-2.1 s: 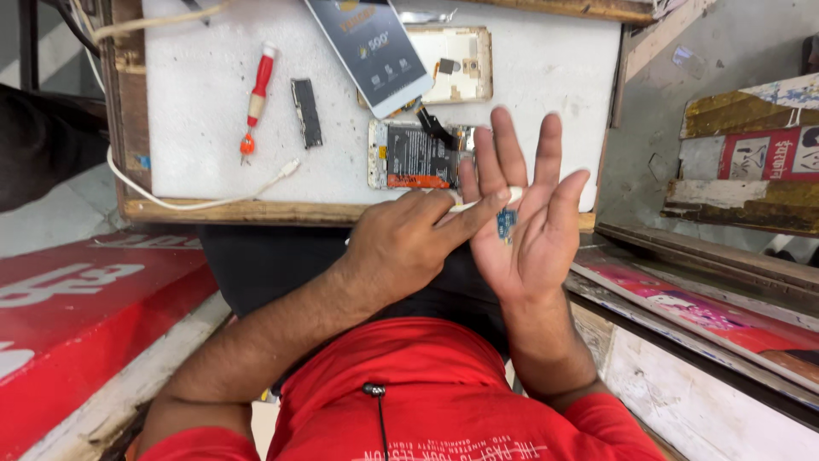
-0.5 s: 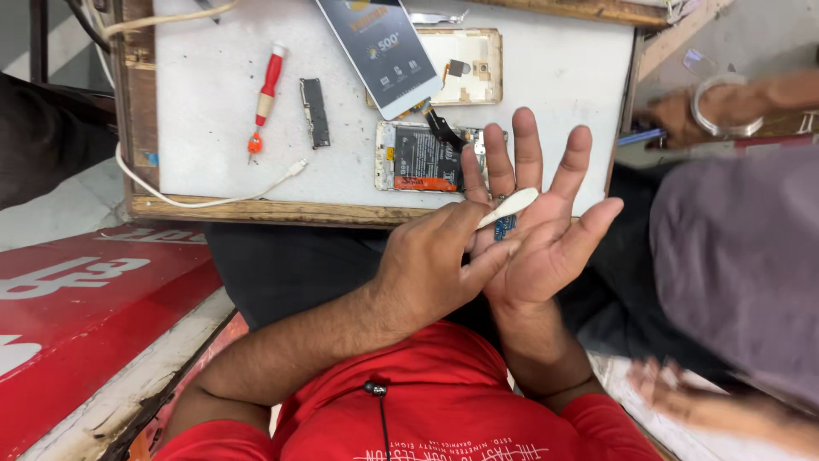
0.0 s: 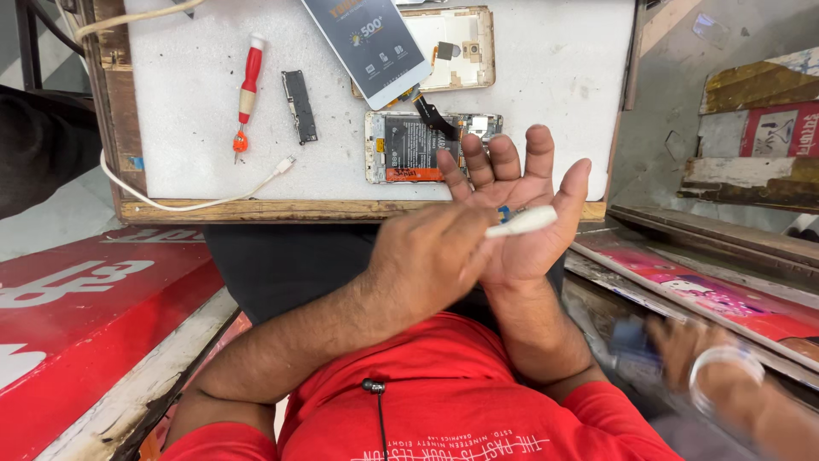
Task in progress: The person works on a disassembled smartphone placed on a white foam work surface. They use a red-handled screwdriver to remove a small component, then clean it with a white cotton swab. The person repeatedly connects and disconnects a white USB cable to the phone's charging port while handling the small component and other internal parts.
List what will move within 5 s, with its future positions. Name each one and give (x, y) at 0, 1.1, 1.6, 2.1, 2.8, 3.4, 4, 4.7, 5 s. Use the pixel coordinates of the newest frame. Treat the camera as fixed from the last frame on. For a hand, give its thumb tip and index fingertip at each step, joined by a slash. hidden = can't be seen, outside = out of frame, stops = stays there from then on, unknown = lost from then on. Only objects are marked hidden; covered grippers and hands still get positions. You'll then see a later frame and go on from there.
white toothbrush: (491, 232) (462, 243) (476, 231) (471, 230) (470, 227) (465, 220) (469, 230) (506, 205) (527, 138)
small blue circuit board: (505, 214) (530, 212) hidden hidden (495, 221) (501, 204) (533, 203) (535, 189) (535, 183)
left hand: (495, 240)/(491, 210) (471, 261)/(512, 223) (480, 257)/(521, 224) (480, 248)/(527, 222) (487, 238)/(486, 202) (460, 237)/(516, 211) (470, 243)/(517, 219) (488, 230)/(544, 193) (509, 167)/(544, 102)
right hand: (587, 165)/(534, 144) (603, 159)/(550, 156) (615, 158)/(547, 164) (632, 158)/(569, 174) (580, 173)/(525, 168) (589, 152)/(537, 159) (623, 160)/(561, 163) (632, 151)/(594, 150) (623, 151)/(593, 138)

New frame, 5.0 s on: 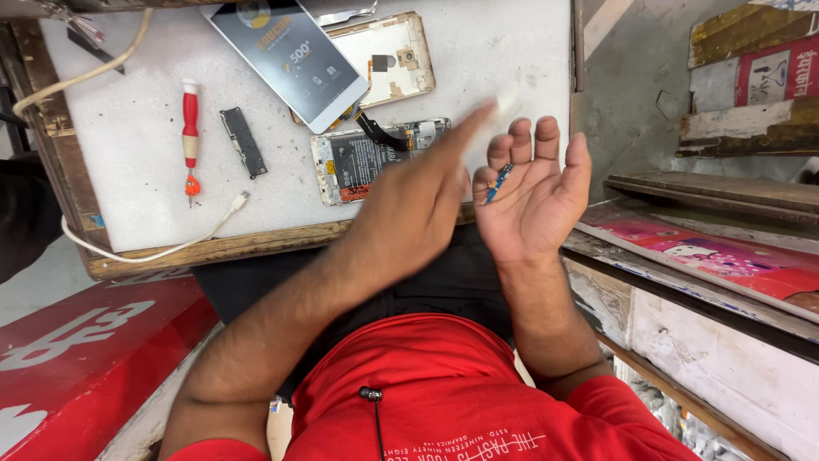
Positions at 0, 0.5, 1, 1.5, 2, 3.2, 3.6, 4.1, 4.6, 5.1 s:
white toothbrush: (471, 143) (515, 106) (515, 106) (515, 106) (515, 106) (515, 106) (532, 95) (355, 237) (357, 241) (364, 230)
small blue circuit board: (498, 183) (512, 188) (410, 215) (407, 256) (408, 263) (537, 174) (555, 187) (411, 188) (435, 181) (424, 179)
left hand: (461, 174)/(481, 106) (476, 174)/(477, 134) (395, 222)/(388, 205) (389, 266)/(374, 253) (395, 275)/(375, 261) (479, 177)/(471, 150) (503, 137)/(514, 83) (344, 259)/(350, 220) (347, 252)/(353, 221) (359, 243)/(361, 212)
right hand: (580, 140)/(547, 130) (544, 168)/(570, 122) (446, 207)/(429, 178) (426, 252)/(420, 226) (429, 261)/(423, 234) (548, 185)/(547, 176) (568, 193)/(565, 181) (425, 182)/(420, 174) (462, 169)/(458, 167) (444, 170)/(440, 165)

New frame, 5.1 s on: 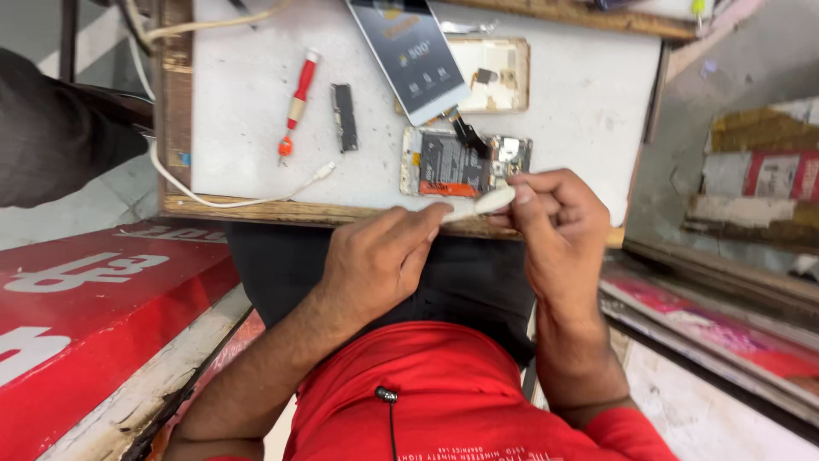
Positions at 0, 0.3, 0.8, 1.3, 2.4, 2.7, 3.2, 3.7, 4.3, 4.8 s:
white toothbrush: (445, 218) (448, 208) (453, 210) (451, 207) (448, 218) (452, 216) (307, 131) (240, 94) (253, 107) (253, 107)
small blue circuit board: (503, 184) (508, 178) (510, 179) (523, 181) (540, 200) (540, 200) (557, 219) (550, 221) (462, 190) (400, 167)
left hand: (429, 231)/(443, 202) (432, 231)/(444, 200) (431, 235)/(445, 200) (430, 236)/(444, 201) (432, 236)/(450, 205) (436, 234)/(455, 195) (305, 142)/(308, 119) (253, 113)/(239, 75) (475, 392)/(484, 396) (400, 146)/(393, 139)
right hand: (527, 180)/(520, 175) (533, 177)/(523, 174) (538, 177)/(527, 172) (554, 184)/(544, 179) (568, 197)/(559, 191) (569, 198)/(560, 192) (600, 211)/(589, 205) (589, 225)/(577, 214) (554, 385)/(537, 392) (451, 217)/(447, 200)

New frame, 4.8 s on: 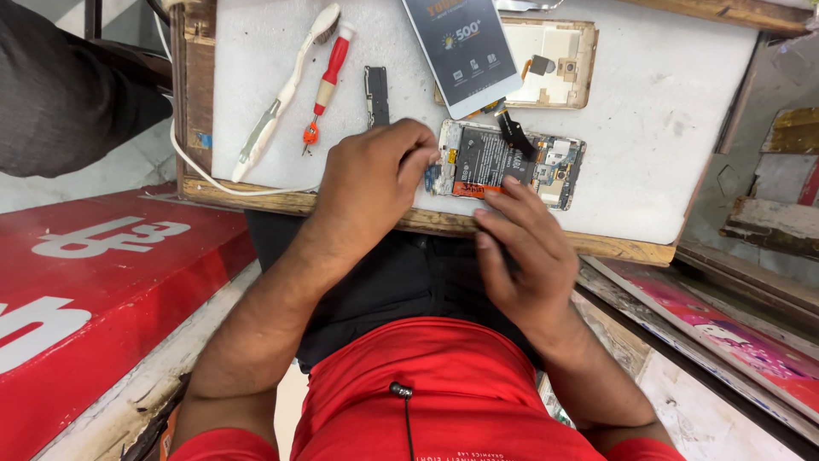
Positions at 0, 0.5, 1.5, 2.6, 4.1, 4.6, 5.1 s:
left hand: (434, 151)/(427, 143) (442, 160)/(437, 133) (422, 186)/(436, 156) (447, 168)/(434, 156) (418, 188)/(434, 165) (422, 185)/(437, 165) (357, 174)/(352, 148)
right hand: (484, 230)/(482, 213) (460, 228)/(457, 206) (452, 212)/(446, 168) (577, 207)/(562, 187) (533, 217)/(529, 195) (531, 223)/(532, 199) (510, 232)/(504, 202)

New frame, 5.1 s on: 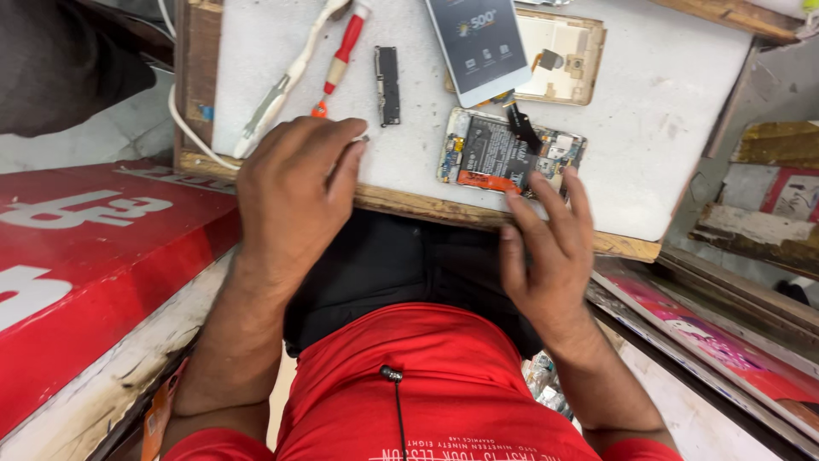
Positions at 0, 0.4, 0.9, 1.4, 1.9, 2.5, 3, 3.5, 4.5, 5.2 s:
white USB cable: (211, 154) (197, 124) (185, 87) (176, 84) (171, 87) (174, 78) (196, 69) stops
black rectangular plastic cover: (386, 85) (386, 85) (386, 85) (386, 85) (386, 85) (380, 57) (378, 66) stops
left hand: (363, 151)/(360, 123) (383, 155)/(386, 130) (415, 152)/(423, 129) (412, 156)/(420, 130) (407, 153)/(423, 128) (425, 143)/(431, 128) (428, 178)/(452, 131) (418, 178)/(450, 136) (425, 177)/(455, 133) (426, 182)/(452, 140)
right hand: (510, 221)/(508, 190) (436, 209)/(431, 168) (429, 214)/(431, 173) (425, 218)/(433, 175) (425, 217)/(440, 168) (422, 219)/(441, 168) (425, 217)/(437, 174) (553, 201)/(551, 175) (530, 201)/(534, 176) (545, 218)/(536, 180)

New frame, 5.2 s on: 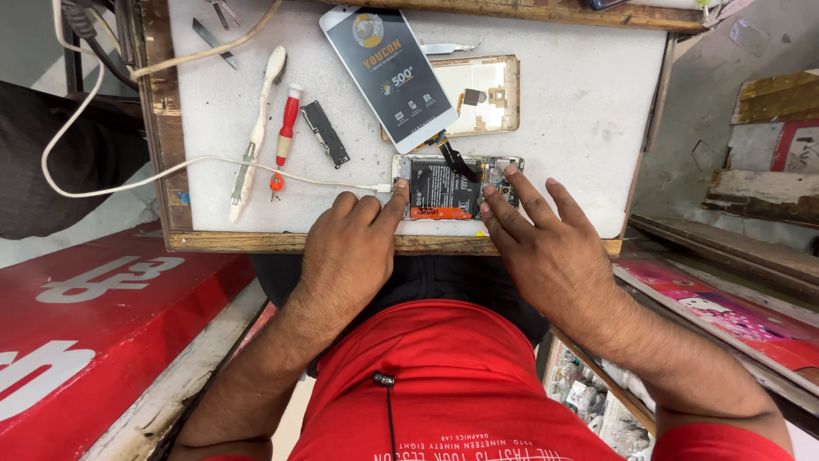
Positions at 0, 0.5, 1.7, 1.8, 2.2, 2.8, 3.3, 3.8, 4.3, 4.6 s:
right hand: (502, 241)/(489, 206) (501, 239)/(489, 202) (490, 234)/(485, 200) (489, 234)/(485, 200) (486, 232)/(486, 200) (485, 235)/(488, 200) (487, 237)/(489, 199) (486, 240)/(485, 202) (513, 224)/(498, 200) (498, 227)/(494, 206)

